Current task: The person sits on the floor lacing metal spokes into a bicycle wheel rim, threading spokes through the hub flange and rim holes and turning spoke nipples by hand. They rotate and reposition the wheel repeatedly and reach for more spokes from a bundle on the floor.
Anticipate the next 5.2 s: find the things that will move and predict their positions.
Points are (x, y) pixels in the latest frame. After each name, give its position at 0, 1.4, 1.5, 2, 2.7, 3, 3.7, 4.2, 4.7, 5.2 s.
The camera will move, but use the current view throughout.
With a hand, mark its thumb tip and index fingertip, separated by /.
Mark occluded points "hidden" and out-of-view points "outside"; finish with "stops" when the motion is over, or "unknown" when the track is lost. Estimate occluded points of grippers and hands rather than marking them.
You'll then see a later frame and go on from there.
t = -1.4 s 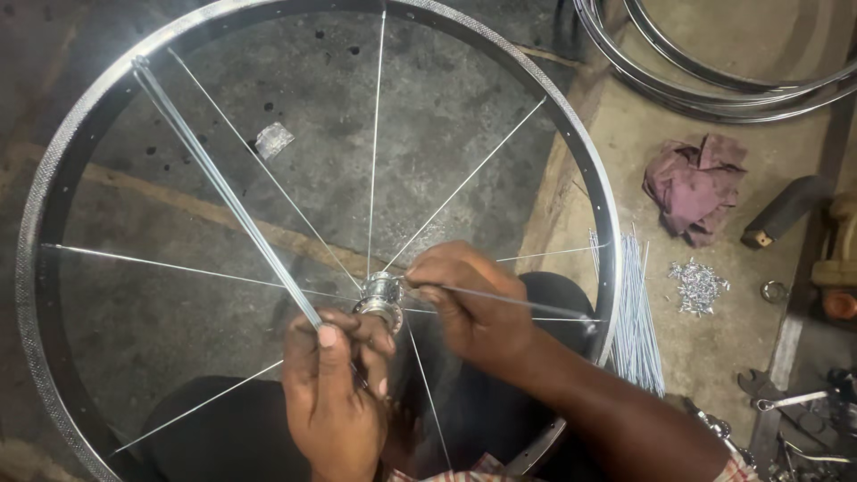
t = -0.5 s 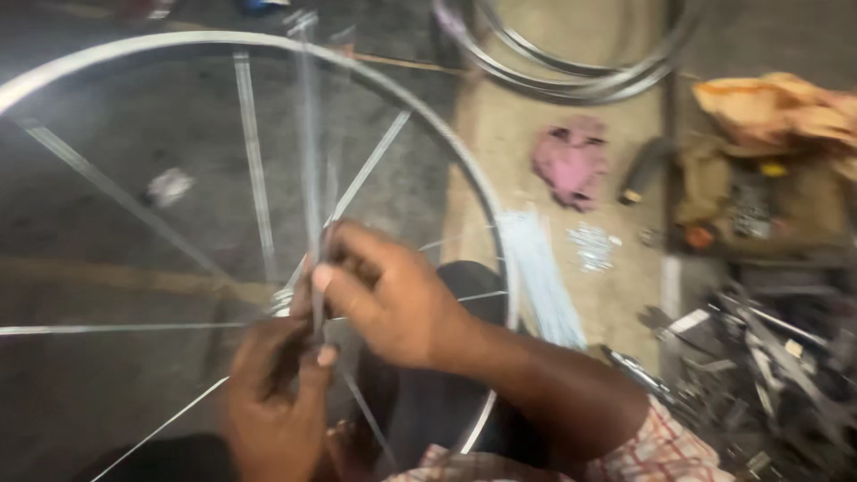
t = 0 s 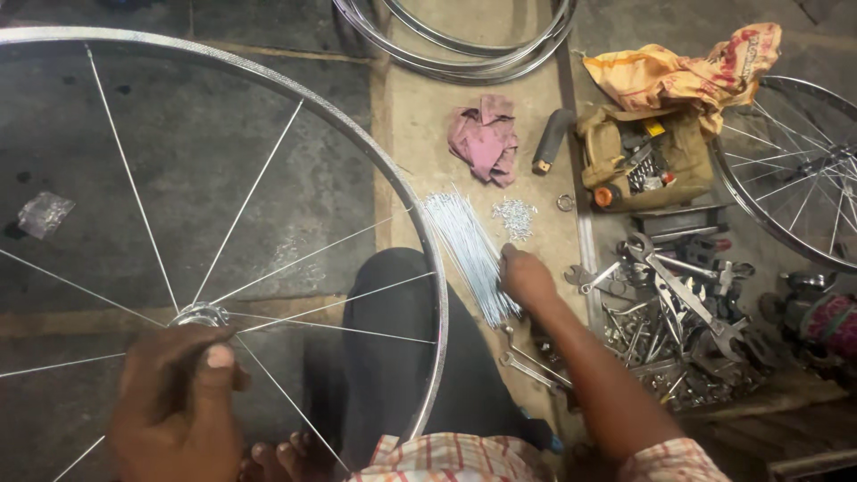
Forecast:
bicycle wheel with chrome rim: (188, 301) (204, 302) (201, 302) (183, 308) (138, 315) (113, 333) outside outside outside outside
single metal spoke: (335, 303) (337, 303) (335, 304) (317, 307) (290, 308) (272, 306) hidden hidden hidden hidden
left hand: (218, 349)/(220, 336) (219, 341)/(222, 331) (217, 343)/(221, 332) (195, 347)/(197, 337) (176, 340)/(175, 327) (155, 337)/(140, 307) outside outside outside outside
right hand: (499, 257)/(505, 258) (499, 239)/(500, 233) (494, 242)/(494, 234) (470, 256)/(470, 250) (443, 252)/(446, 244) (381, 207)/(377, 206) (219, 151)/(229, 106) (37, 309)/(43, 270) (12, 333)/outside (65, 274)/(11, 252)

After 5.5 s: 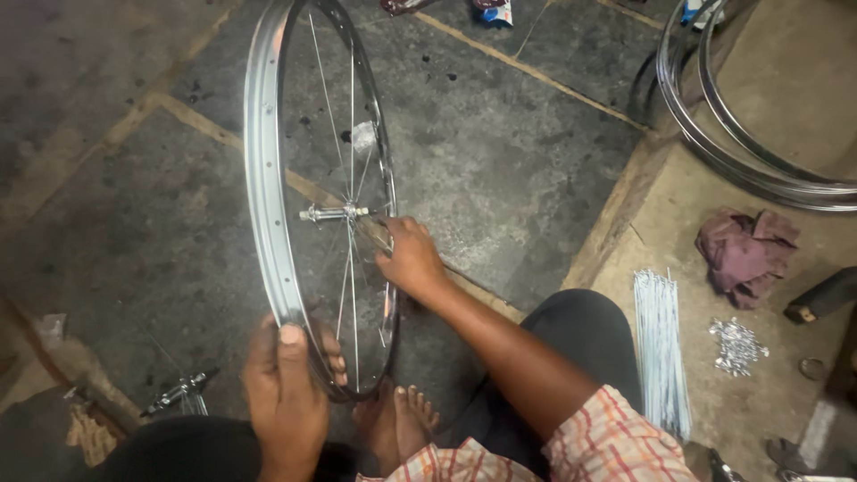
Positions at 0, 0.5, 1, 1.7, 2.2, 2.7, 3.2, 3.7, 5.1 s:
bicycle wheel with chrome rim: (324, 204) (329, 201) (327, 255) (321, 270) (307, 268) (308, 267) (291, 266) (287, 259) (300, 230)
left hand: (289, 333)/(306, 315) (284, 317)/(305, 293) (278, 161)/(299, 171) (260, 162)/(276, 165) (233, 148)/(264, 156) (250, 151)/(245, 128) (225, 224)/(203, 187) (204, 181)/(237, 177) (386, 346)/(385, 340)
right hand: (379, 254)/(382, 221) (370, 244)/(377, 226) (367, 183)/(361, 202) (401, 220)/(405, 209) (347, 219)/(362, 216) (308, 233)/(301, 216) (289, 236)/(297, 205) (355, 205)/(370, 208) (564, 240)/(564, 229)

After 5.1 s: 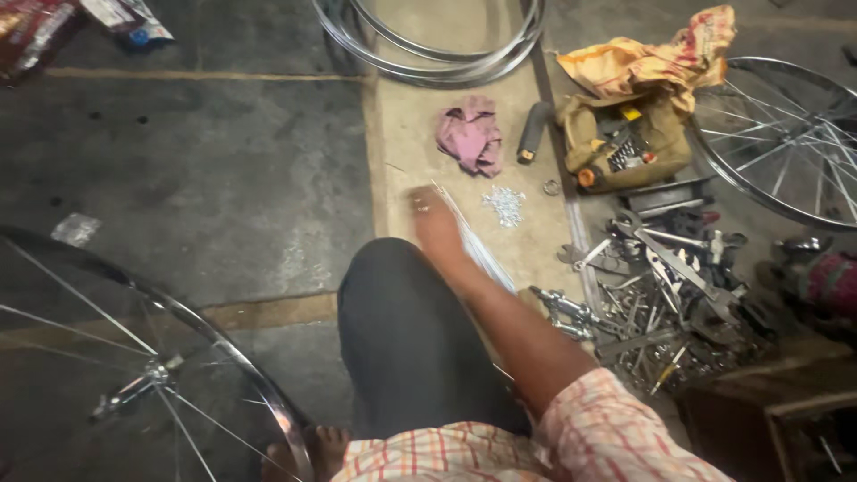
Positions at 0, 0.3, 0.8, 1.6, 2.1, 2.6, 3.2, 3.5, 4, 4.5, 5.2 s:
bicycle wheel with chrome rim: (145, 375) (140, 373) (39, 425) (31, 408) (4, 419) (3, 413) outside outside outside outside outside
left hand: (333, 406)/(329, 402) (328, 421)/(325, 412) (37, 459)/(13, 413) (90, 406)/(70, 379) (60, 409)/(37, 383) (50, 405)/(30, 384) outside outside outside outside outside
right hand: (415, 200)/(408, 191) (506, 237)/(506, 230) (478, 205)/(476, 196) outside outside outside outside outside outside outside outside

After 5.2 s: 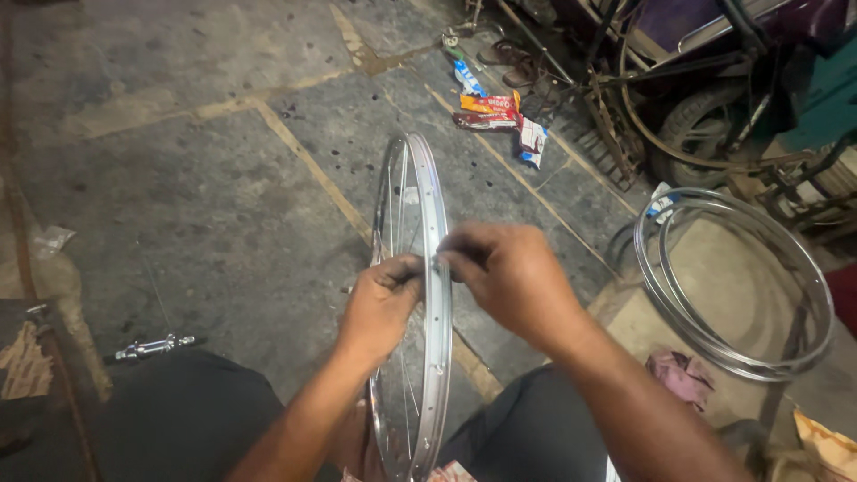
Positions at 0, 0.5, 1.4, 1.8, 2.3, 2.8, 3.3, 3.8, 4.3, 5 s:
bicycle wheel with chrome rim: (412, 301) (412, 301) (404, 289) (399, 276) (392, 273) (383, 267) (373, 264) (369, 263) (356, 263) (316, 278)
left hand: (424, 280)/(437, 276) (429, 282)/(437, 275) (419, 280)/(429, 269) (410, 272)/(417, 249) (402, 264)/(413, 246) (393, 263)/(404, 242) (379, 256)/(391, 234) (373, 253)/(388, 232) (332, 217)/(340, 224) (312, 147)/(328, 163)
right hand: (447, 259)/(448, 251) (445, 265)/(446, 257) (431, 275)/(437, 265) (422, 269)/(405, 256) (417, 268)/(405, 253) (404, 262)/(393, 248) (394, 258)/(372, 238) (384, 261)/(376, 246) (364, 267)/(361, 246) (457, 332)/(460, 309)

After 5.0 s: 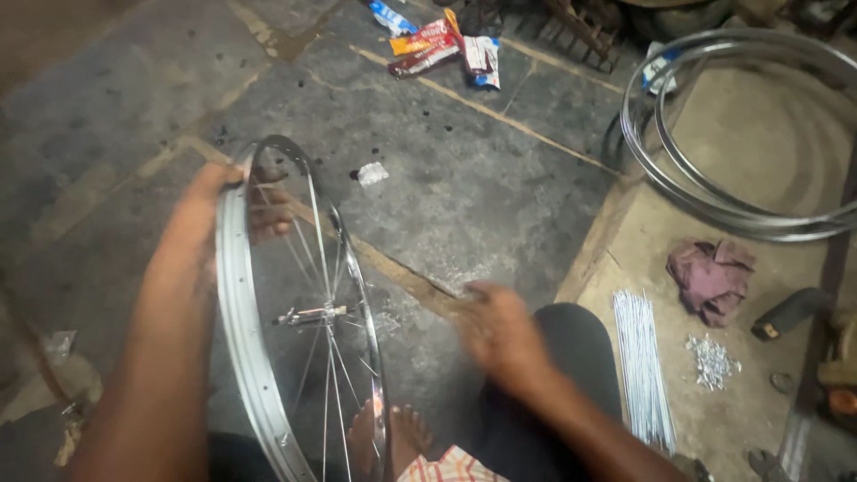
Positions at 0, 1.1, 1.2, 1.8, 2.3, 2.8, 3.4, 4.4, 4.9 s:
bicycle wheel with chrome rim: (303, 315) (340, 286) (330, 285) (311, 311) (317, 298) (327, 292) (299, 272) (323, 282) (293, 286)
small silver spoke nipple: hidden hidden hidden hidden (359, 286) (369, 251) (409, 261) (320, 268) hidden
left hand: (235, 184)/(265, 190) (390, 367)/(411, 377) (361, 331)/(377, 324) (320, 332)/(325, 289) (338, 351)/(339, 301) (347, 287)/(345, 245) (312, 333)/(308, 282) (353, 312)/(350, 273) (321, 300)/(313, 259)
right hand: (465, 321)/(459, 297) (712, 387)/(718, 385) (713, 386)/(724, 382) (516, 260)/(512, 237) (370, 289)/(366, 274) (378, 257)/(378, 243) (415, 263)/(417, 251) (331, 273)/(327, 264) (284, 280)/(283, 272)

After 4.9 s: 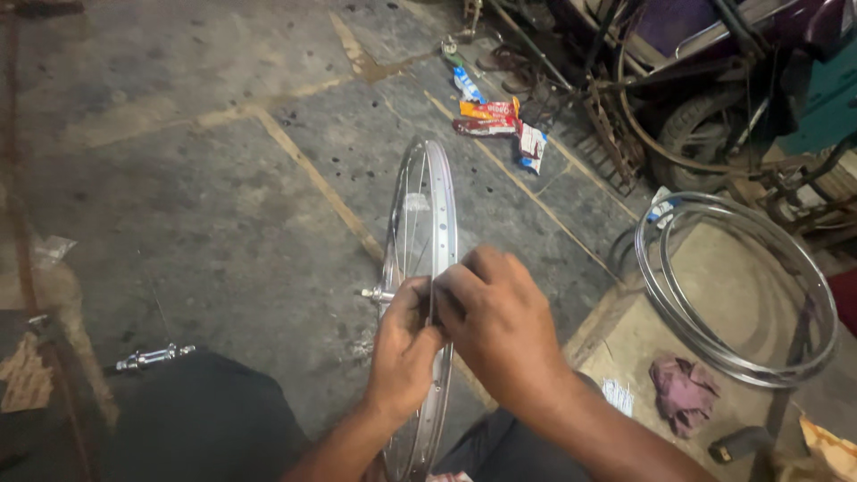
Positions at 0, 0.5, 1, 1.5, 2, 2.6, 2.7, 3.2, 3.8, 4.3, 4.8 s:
bicycle wheel with chrome rim: (419, 305) (414, 295) (391, 318) (377, 307) (369, 299) (373, 298) (374, 296) (377, 295) (380, 294) (376, 306) (374, 306)
left hand: (441, 327)/(445, 288) (433, 316)/(436, 281) (400, 315)/(411, 292) (392, 296)/(398, 277) (379, 293)/(385, 264) (383, 290)/(390, 264) (381, 291)/(389, 265) (380, 290)/(391, 263) (377, 284)/(388, 262) (360, 300)/(371, 299) (340, 310)/(351, 301)
right hand: (444, 302)/(450, 295) (440, 304)/(440, 286) (418, 317)/(431, 312) (397, 306)/(396, 292) (389, 304)/(355, 282) (398, 298)/(379, 280) (393, 306)/(367, 280) (396, 302)/(370, 282) (402, 295)/(390, 282) (411, 330)/(413, 321) (346, 353)/(351, 336)

